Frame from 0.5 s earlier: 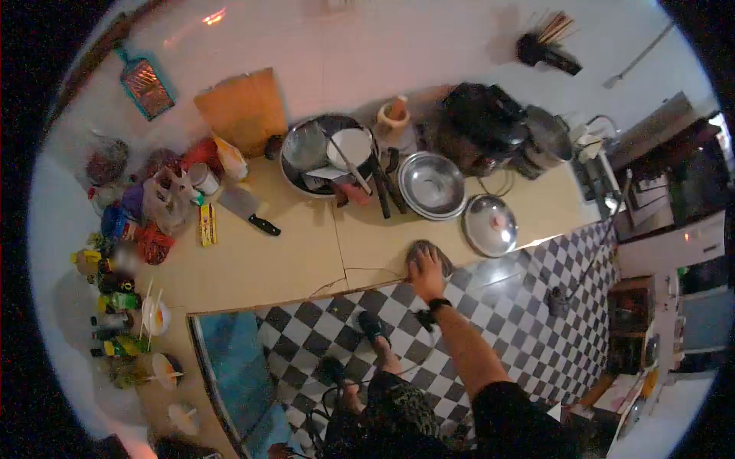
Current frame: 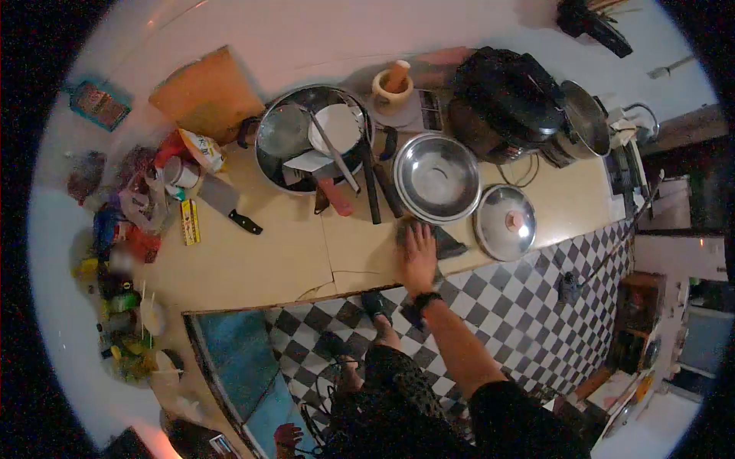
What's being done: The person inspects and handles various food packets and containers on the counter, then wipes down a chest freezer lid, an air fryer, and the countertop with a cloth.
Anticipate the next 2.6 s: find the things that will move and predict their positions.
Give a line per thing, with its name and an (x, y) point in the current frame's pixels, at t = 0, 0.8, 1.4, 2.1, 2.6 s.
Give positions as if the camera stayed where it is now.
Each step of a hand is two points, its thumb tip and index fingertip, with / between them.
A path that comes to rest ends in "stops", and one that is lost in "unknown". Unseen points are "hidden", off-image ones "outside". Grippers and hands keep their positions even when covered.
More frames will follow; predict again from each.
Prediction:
dark gray cleaning cloth: (430, 241) (366, 247) (358, 254) stops
round steel pot lid: (505, 221) (505, 221) (506, 224) (500, 209) (433, 177)
left hand: (284, 421)/(294, 421) (292, 401)/(300, 402) (273, 336)/(278, 336) (414, 249)/(412, 243) (415, 220)/(416, 224)
right hand: (403, 248)/(411, 228) (352, 272)/(345, 249) (495, 263)/(504, 255) (524, 213)/(531, 205) (443, 183)/(449, 164)

